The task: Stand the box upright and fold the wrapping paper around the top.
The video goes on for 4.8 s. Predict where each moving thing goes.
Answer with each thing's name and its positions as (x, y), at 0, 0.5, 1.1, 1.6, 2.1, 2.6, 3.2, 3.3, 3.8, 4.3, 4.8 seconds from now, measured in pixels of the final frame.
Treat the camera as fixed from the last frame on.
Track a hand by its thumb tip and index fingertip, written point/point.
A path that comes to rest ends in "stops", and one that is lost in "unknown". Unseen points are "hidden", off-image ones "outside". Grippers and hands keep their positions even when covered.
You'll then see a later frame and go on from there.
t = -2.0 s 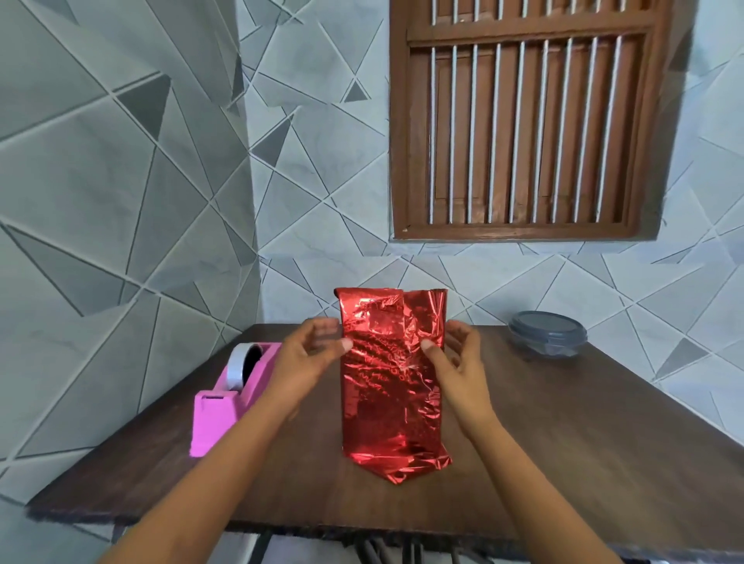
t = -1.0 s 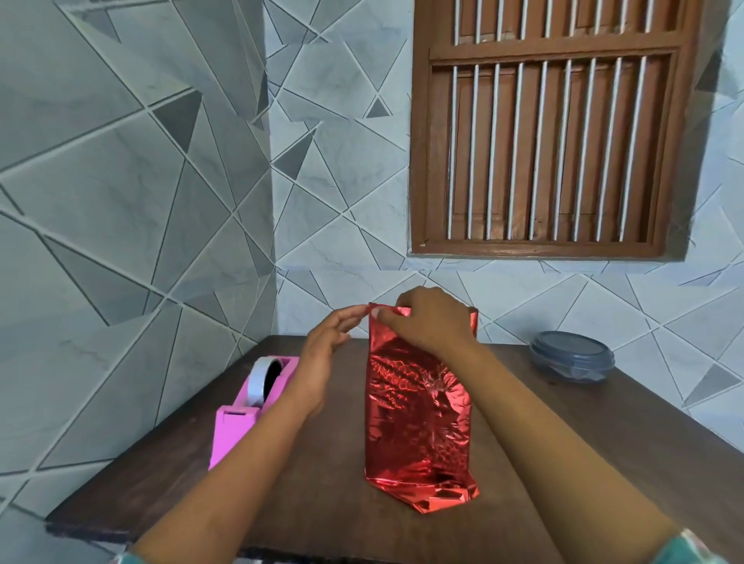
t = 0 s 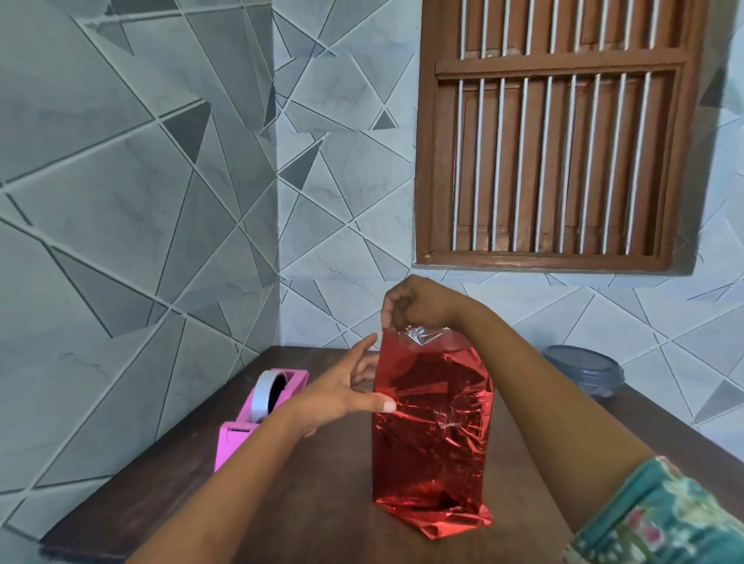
left hand: (397, 411)/(380, 337) (397, 408)/(379, 339) (397, 385)/(388, 327) (395, 387)/(392, 355) (395, 376)/(401, 352) (407, 392)/(416, 356) (400, 399)/(419, 358) (402, 397)/(419, 359) (402, 395)/(417, 363) (308, 341)/(318, 347) (247, 408)/(244, 416)
right hand: (407, 323)/(386, 329) (412, 306)/(391, 307) (500, 340)/(484, 309) (462, 394)/(469, 356) (469, 391)/(468, 356) (508, 360)/(479, 357) (419, 389)/(411, 334) (420, 390)/(416, 332) (421, 369)/(416, 373) (426, 388)/(434, 386) (420, 385)/(416, 368)

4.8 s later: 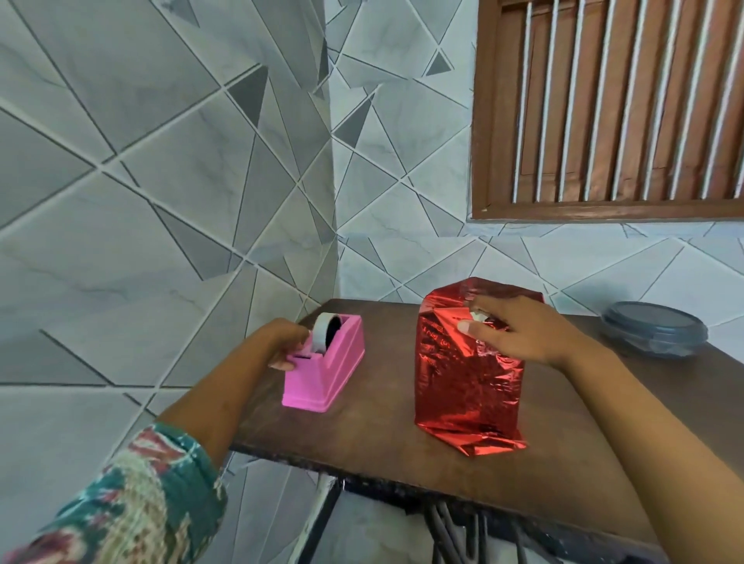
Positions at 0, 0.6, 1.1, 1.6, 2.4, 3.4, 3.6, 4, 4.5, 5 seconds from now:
strip of clear tape: hidden hidden hidden (283, 369) (456, 280) (467, 296) (468, 299) (467, 304) hidden hidden
left hand: (308, 341)/(306, 347) (317, 343)/(313, 348) (293, 357)/(295, 357) (280, 374)/(277, 382) (450, 286)/(455, 283) (468, 302)/(470, 288) (467, 309)/(467, 291) (469, 310)/(449, 306) (441, 307)/(415, 299) (435, 308)/(429, 298)
right hand: (457, 322)/(456, 309) (462, 325)/(457, 310) (461, 322)/(456, 304) (457, 319)/(457, 306) (469, 266)/(462, 294) (451, 330)/(467, 274) (453, 331)/(471, 271) (449, 332)/(465, 274) (449, 329)/(464, 308) (455, 323)/(470, 307)

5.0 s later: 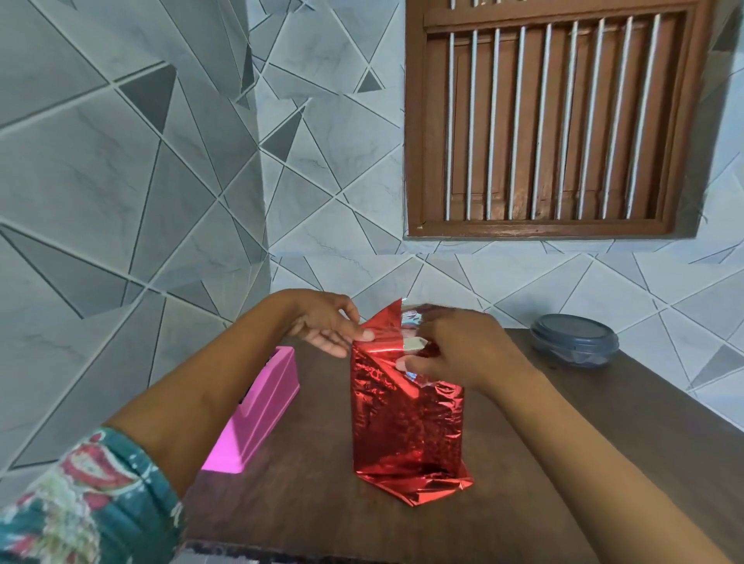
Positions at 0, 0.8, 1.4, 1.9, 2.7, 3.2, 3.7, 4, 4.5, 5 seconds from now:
left hand: (371, 339)/(364, 327) (373, 309)/(387, 288) (395, 291)/(398, 279) (381, 268)/(383, 256) (402, 328)/(392, 329) (379, 334)/(377, 314) (370, 376)/(381, 327) (369, 375)/(383, 330) (370, 369)/(387, 335) (211, 361)/(206, 371)
right hand: (392, 356)/(408, 336) (480, 336)/(485, 304) (462, 317)/(455, 301) (468, 290)/(455, 296) (460, 301)/(446, 301) (464, 347)/(464, 324) (442, 360)/(445, 322) (437, 351)/(433, 329) (425, 370)/(421, 345) (429, 375)/(422, 349)

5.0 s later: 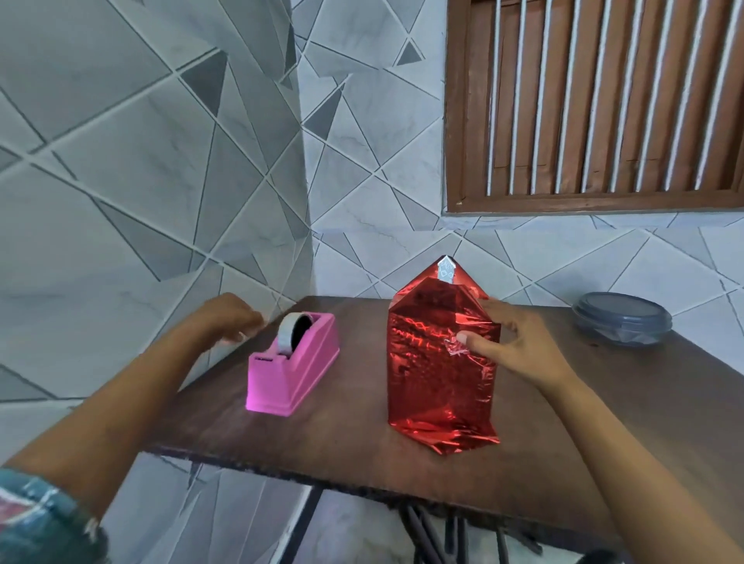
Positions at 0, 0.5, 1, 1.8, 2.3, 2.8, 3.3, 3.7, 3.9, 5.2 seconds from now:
strip of clear tape: hidden hidden hidden (246, 335) (432, 270) (450, 289) (453, 301) hidden hidden hidden
left hand: (263, 320)/(259, 329) (283, 348)/(272, 364) (266, 346)/(272, 346) (251, 322)/(252, 330) (436, 271)/(442, 249) (459, 298)/(460, 285) (462, 317)/(456, 305) (404, 298)/(411, 266) (426, 288)/(414, 246) (405, 297)/(408, 290)
right hand: (459, 337)/(453, 313) (458, 338)/(456, 321) (451, 338)/(458, 321) (452, 337)/(458, 325) (456, 335)/(453, 304) (459, 335)/(450, 318) (459, 335)/(449, 316) (458, 333)/(447, 312) (459, 334)/(448, 315) (463, 308)/(461, 300)

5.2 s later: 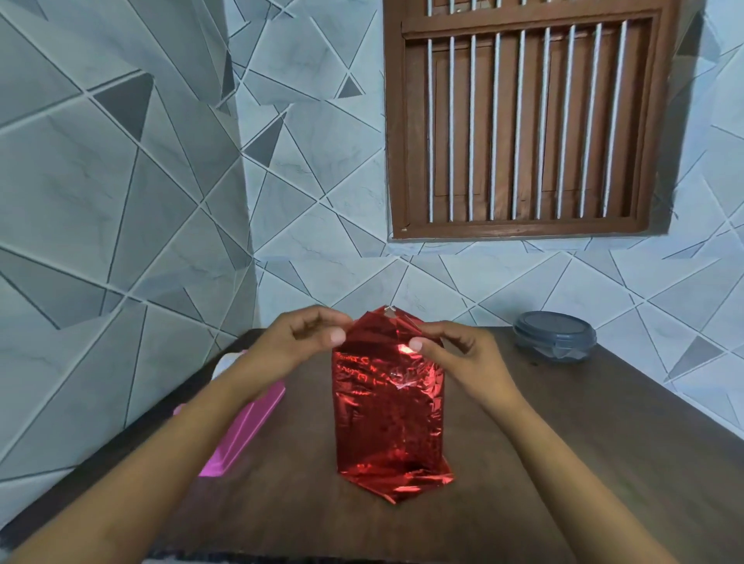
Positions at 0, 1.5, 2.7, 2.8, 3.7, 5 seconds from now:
left hand: (350, 337)/(353, 327) (359, 321)/(353, 324) (359, 330)/(342, 326) (358, 329)/(342, 326) (355, 328)/(340, 326) (216, 388)/(209, 403)
right hand: (410, 343)/(408, 335) (408, 316)/(416, 322) (425, 315)/(429, 317) (422, 303)/(413, 303) (360, 373)/(358, 335) (363, 374)/(357, 334)

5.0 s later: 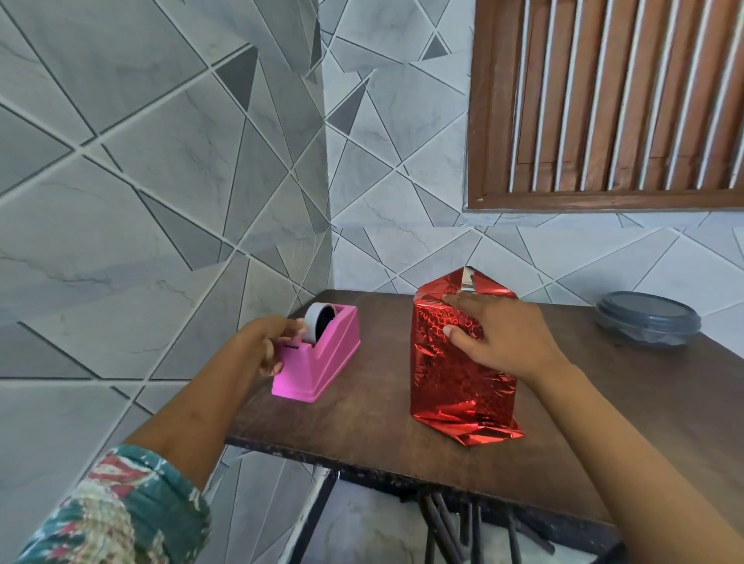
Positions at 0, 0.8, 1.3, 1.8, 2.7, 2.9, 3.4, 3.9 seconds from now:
strip of clear tape: hidden (289, 350) (274, 366) (390, 271) (438, 293) (436, 293) hidden hidden
left hand: (308, 331)/(303, 342) (290, 359)/(288, 365) (274, 374)/(273, 375) (390, 267)/(400, 258) (445, 293)/(445, 265) (441, 294)/(425, 267) (421, 260)/(436, 257) (409, 258)/(434, 266)
right hand: (446, 324)/(438, 292) (446, 323)/(441, 293) (448, 323)/(441, 294) (448, 325)/(442, 298) (451, 326)/(443, 303) (450, 324)/(440, 297) (449, 326)/(445, 306) (451, 329)/(448, 312)

